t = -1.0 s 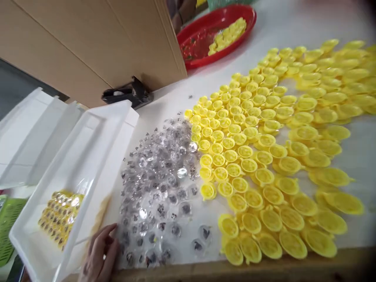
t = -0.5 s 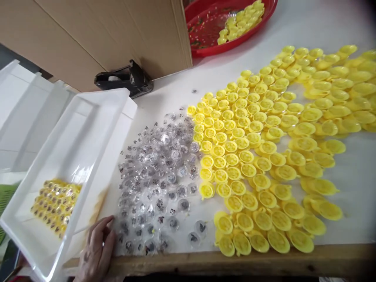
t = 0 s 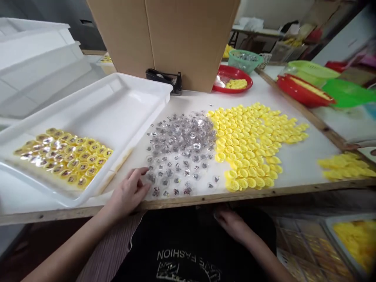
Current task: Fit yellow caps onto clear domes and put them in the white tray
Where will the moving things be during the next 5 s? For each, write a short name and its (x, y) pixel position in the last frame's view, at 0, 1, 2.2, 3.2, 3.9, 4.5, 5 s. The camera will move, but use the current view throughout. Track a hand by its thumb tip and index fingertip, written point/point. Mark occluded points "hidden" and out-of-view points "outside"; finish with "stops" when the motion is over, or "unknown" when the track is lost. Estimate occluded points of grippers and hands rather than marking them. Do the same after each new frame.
clear dome with printed figure: hidden (174, 172) (188, 168) (198, 169) (263, 165) (260, 167) (257, 166)
left hand: (149, 182)/(149, 170) (148, 181)/(153, 174) (192, 176)/(188, 167) (191, 176)/(189, 168) (235, 166)/(240, 161) (234, 166)/(241, 162) (233, 167)/(238, 164)

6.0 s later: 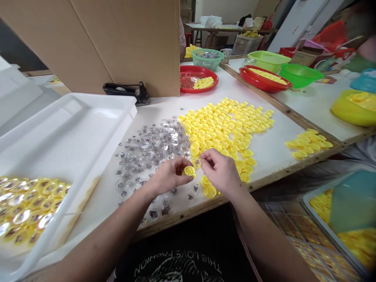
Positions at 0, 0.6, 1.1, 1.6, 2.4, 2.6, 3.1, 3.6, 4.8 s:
yellow cap: (192, 167) (163, 168) (167, 172) (168, 174) (169, 175) (170, 174) (171, 177) (168, 172) (49, 157)
clear dome with printed figure: (198, 162) (168, 167) (169, 171) (170, 172) (174, 174) (175, 173) (176, 176) (172, 173) (60, 155)
right hand: (204, 161)/(201, 161) (179, 172)/(168, 169) (172, 176)/(173, 169) (174, 179)/(173, 171) (178, 180)/(170, 170) (181, 176)/(171, 168) (180, 178)/(174, 177) (177, 177)/(173, 175) unknown

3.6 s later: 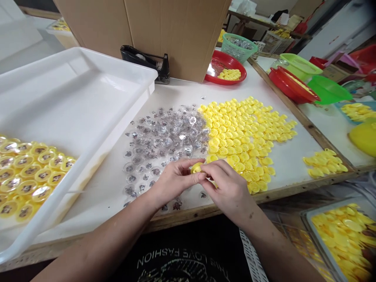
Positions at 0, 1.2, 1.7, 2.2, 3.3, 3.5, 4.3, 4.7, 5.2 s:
yellow cap: (197, 168) (42, 118) (52, 155) hidden (75, 154) stops
clear dome with printed figure: (198, 168) (69, 120) hidden hidden (75, 153) stops
yellow cap: hidden hidden hidden (239, 171) (181, 160) (179, 162) (175, 157) (178, 160) (189, 170)
left hand: (205, 172)/(206, 164) (86, 127)/(88, 120) (74, 154)/(84, 148) unknown

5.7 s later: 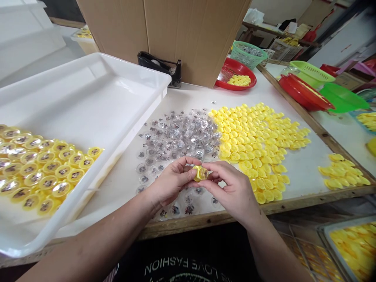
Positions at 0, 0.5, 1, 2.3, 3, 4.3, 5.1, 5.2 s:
yellow cap: (199, 173) (197, 167) (197, 170) (203, 175) (196, 173) (80, 136) (82, 149) (82, 149)
clear dome with printed figure: (204, 173) (215, 179) (207, 163) (208, 176) (200, 175) (80, 135) (82, 148) (82, 148)
left hand: (202, 170)/(201, 165) (194, 167)/(198, 159) (200, 172)/(203, 161) (207, 182)/(207, 168) (207, 182)/(204, 168) (81, 136)/(86, 131) (158, 160)/(161, 150) (181, 172)/(184, 164)
right hand: (202, 179)/(202, 168) (213, 187)/(214, 171) (202, 166)/(205, 163) (208, 183)/(204, 172) (205, 180)/(199, 174) (216, 181)/(217, 169) (229, 168)/(226, 161) (229, 170)/(223, 161)

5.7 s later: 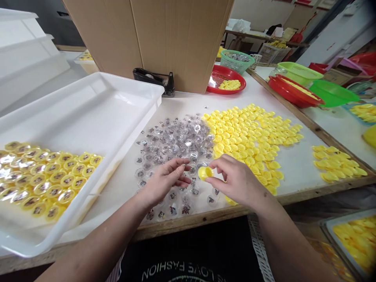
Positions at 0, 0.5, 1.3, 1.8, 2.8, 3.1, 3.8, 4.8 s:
yellow cap: (205, 172) (181, 165) (186, 172) (184, 173) (186, 178) (186, 179) (186, 174) (86, 131)
clear dome with printed figure: hidden (201, 166) (197, 171) (187, 171) (189, 176) (188, 179) (186, 172) (85, 130)
left hand: (186, 168)/(191, 164) (176, 163)/(181, 158) (182, 169)/(189, 165) (183, 170)/(188, 165) (186, 172)/(188, 170) (188, 175)/(189, 172) (191, 180)/(189, 171) (92, 135)/(90, 129)
right hand: (207, 177)/(210, 171) (205, 172)/(202, 165) (199, 179)/(195, 168) (188, 177)/(185, 169) (192, 180)/(185, 173) (191, 182)/(185, 174) (190, 181)/(190, 168) (226, 175)/(227, 166)

